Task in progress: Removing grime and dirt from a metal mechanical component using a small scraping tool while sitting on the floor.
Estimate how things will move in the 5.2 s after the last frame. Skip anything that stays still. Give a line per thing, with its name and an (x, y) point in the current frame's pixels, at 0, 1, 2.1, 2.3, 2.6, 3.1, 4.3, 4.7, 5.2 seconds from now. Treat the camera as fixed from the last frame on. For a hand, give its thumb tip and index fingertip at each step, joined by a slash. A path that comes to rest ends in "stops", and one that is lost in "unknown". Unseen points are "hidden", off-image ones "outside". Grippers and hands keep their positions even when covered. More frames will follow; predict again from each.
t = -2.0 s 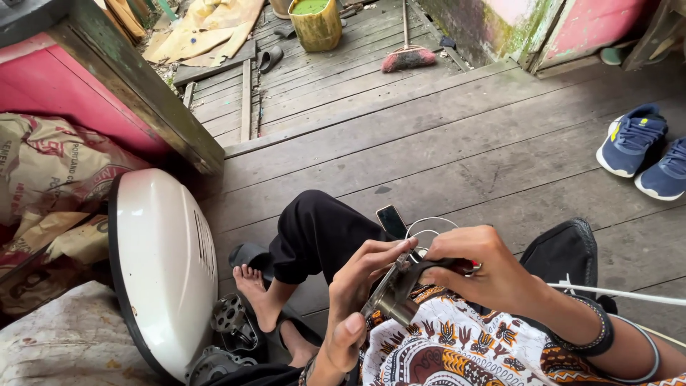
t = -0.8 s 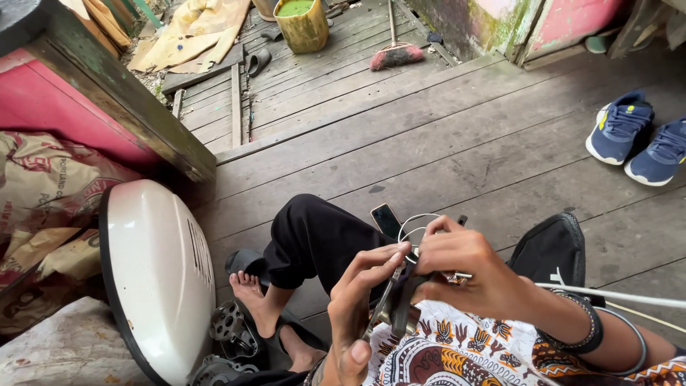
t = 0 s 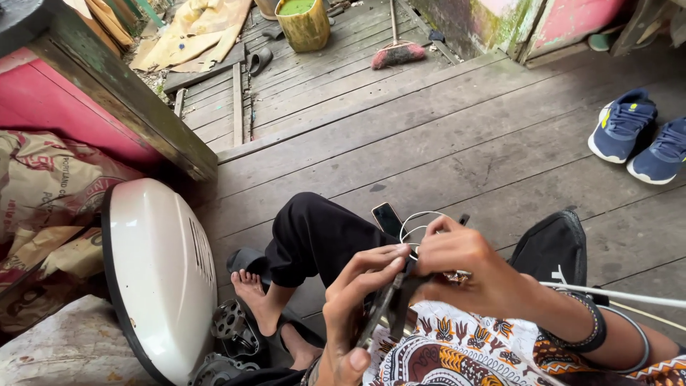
perforated metal disc with shaft: (385, 303) (351, 293) (343, 291) (357, 283) (365, 285) (364, 286) (364, 285) (358, 281) (343, 278)
small black scraping brush: (418, 280) (421, 276) (415, 285) (420, 280) (423, 288) (423, 314) (425, 308) (430, 296) (444, 236)
left hand: (369, 352)/(409, 266) (313, 318)/(349, 248) (308, 320)/(345, 234) (326, 314)/(354, 265) (347, 328)/(351, 272) (344, 320)/(325, 240) (335, 314)/(354, 232) (353, 319)/(346, 244) (318, 310)/(319, 241)
right hand: (416, 301)/(428, 291) (409, 285)/(414, 275) (399, 305)/(406, 292) (402, 302)/(415, 289) (401, 311)/(411, 299) (404, 330)/(408, 320) (410, 324)/(423, 312) (412, 325)/(424, 310) (432, 249)/(439, 245)

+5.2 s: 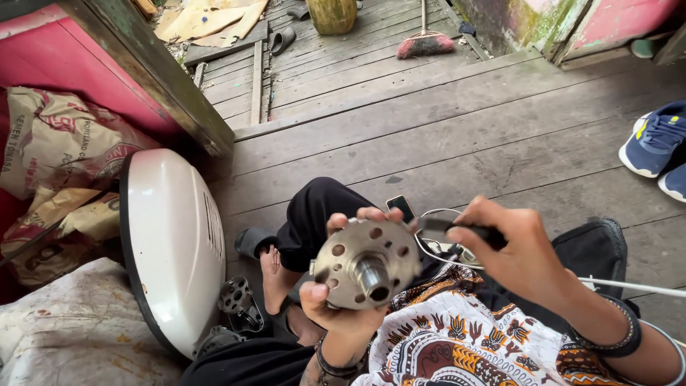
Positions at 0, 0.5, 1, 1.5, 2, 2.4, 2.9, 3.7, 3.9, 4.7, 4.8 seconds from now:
perforated metal disc with shaft: (368, 264) (408, 275) (447, 262) (460, 249) (452, 250) (451, 259) (476, 241) (414, 265) (409, 262) (405, 286) (414, 289)
small black scraping brush: (467, 229) (475, 243) (536, 237) (560, 223) (549, 228) (546, 245) (589, 220) (482, 235) (465, 252) (448, 270) (454, 270)
left hand: (339, 294)/(345, 224) (368, 289)/(401, 221) (420, 270)/(412, 229) (410, 273)/(408, 226) (406, 259)/(399, 228) (406, 249)/(399, 242) (458, 276)/(446, 193) (394, 308)/(420, 218) (389, 304)/(415, 211) (423, 358)/(412, 261) (430, 362)/(426, 261)
right hand: (454, 242)/(462, 238) (447, 271)/(441, 264) (488, 240)/(486, 247) (504, 223)/(497, 234) (494, 229)/(488, 237) (493, 239)/(489, 251) (530, 217)/(516, 219) (499, 251)/(477, 219) (478, 259)/(473, 239) (450, 282)/(452, 264) (452, 281)/(457, 263)

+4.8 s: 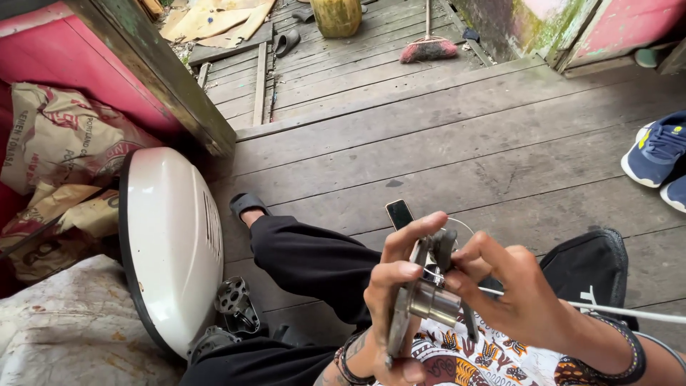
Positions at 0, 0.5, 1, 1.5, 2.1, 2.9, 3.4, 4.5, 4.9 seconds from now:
perforated metal disc with shaft: (409, 298) (399, 306) (403, 314) (398, 313) (392, 301) (399, 297) (399, 276) (383, 261) (385, 265)
small black scraping brush: (452, 277) (457, 289) (481, 300) (473, 300) (473, 286) (460, 282) (474, 290) (464, 273) (453, 279)
left hand: (425, 373)/(422, 270) (440, 323)/(383, 280) (436, 310)/(405, 237) (404, 331)/(389, 248) outside/(390, 225) (408, 351)/(403, 222) (370, 327)/(412, 192) (346, 283)/(393, 185) (333, 267)/(398, 201)
right hand: (450, 288)/(455, 270) (451, 298)/(459, 286) (452, 305)/(457, 295) (445, 304)/(451, 294) (451, 288)/(461, 279) (449, 294)/(458, 284) (447, 292)/(453, 282) (444, 280)/(444, 267) (437, 298)/(439, 281)

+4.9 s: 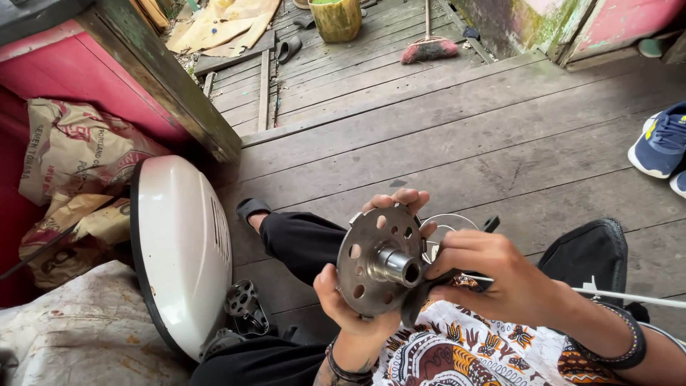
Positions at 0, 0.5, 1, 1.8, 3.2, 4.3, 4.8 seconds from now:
perforated metal disc with shaft: (379, 261) (391, 267) (386, 270) (380, 263) (393, 271) (362, 236) (380, 228)
small black scraping brush: (450, 274) (462, 283) (459, 297) (447, 294) (439, 314) (445, 259) (447, 214)
left hand: (329, 264)/(391, 199) (354, 274)/(410, 210) (363, 297)/(392, 217) (363, 294)/(383, 214) (382, 312)/(396, 233) (307, 236)/(342, 168) (341, 236)/(368, 151)
right hand: (435, 294)/(437, 277) (438, 303)/(448, 291) (432, 319)/(448, 311) (433, 318)/(446, 306) (434, 328)/(446, 324) (437, 271)/(440, 270) (464, 230)/(449, 209)

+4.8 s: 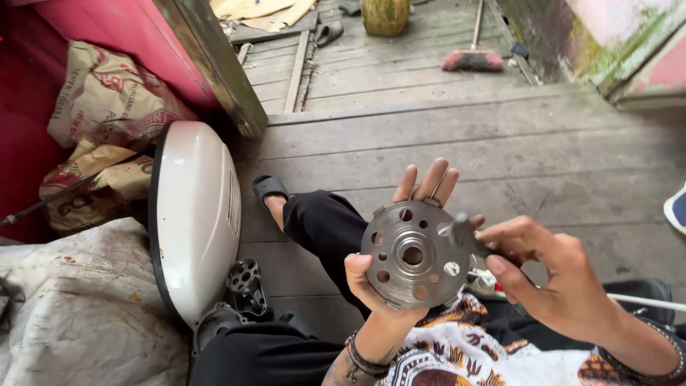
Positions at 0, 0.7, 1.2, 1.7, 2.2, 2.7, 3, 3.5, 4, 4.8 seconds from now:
perforated metal disc with shaft: (414, 254) (439, 262) (448, 258) (442, 258) (464, 266) (478, 268) (482, 268) (487, 267) (492, 275) (490, 275)
small black scraping brush: (482, 246) (495, 253) (510, 268) (507, 270) (497, 270) (546, 235) (544, 237) (539, 251) (526, 258) (531, 253)
left hand: (372, 256)/(412, 168) (397, 256)/(450, 191) (412, 283)/(467, 206) (403, 286)/(466, 204) (424, 268)/(500, 218) (468, 278)/(501, 227) (472, 288)/(506, 227) (464, 276)/(507, 226) (482, 292)/(516, 238) (483, 296)/(514, 236)
right hand: (497, 266)/(486, 242) (494, 277)/(499, 240) (492, 280)/(495, 246) (493, 283)/(486, 255) (504, 277)/(484, 261) (509, 270)/(496, 264) (512, 272)/(498, 264) (513, 276)/(499, 270) (497, 299)/(494, 290) (487, 300)/(510, 281)

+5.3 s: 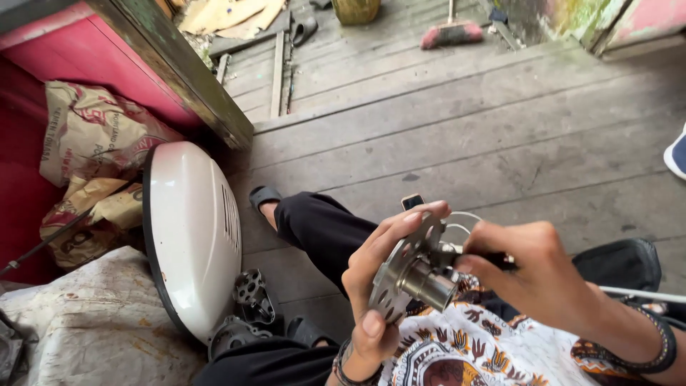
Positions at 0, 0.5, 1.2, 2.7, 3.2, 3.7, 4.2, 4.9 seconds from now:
perforated metal disc with shaft: (409, 270) (427, 272) (413, 288) (417, 296) (417, 302) (418, 295) (412, 280) (401, 298)
small black scraping brush: (480, 258) (465, 261) (466, 247) (443, 263) (451, 268) (482, 261) (474, 276) (456, 291)
left hand: (381, 315)/(425, 214) (408, 319)/(450, 222) (384, 345)/(430, 238) (443, 306)/(418, 266) (404, 348)/(420, 268) (402, 349)/(431, 250) (400, 331)/(432, 230) (384, 357)/(418, 252)
right hand: (462, 267)/(474, 263) (471, 269)/(479, 276) (468, 259)/(476, 280) (456, 266)/(452, 286) (456, 269)/(459, 293) (466, 250)/(478, 278) (459, 256)/(477, 286) (445, 277)/(466, 307)

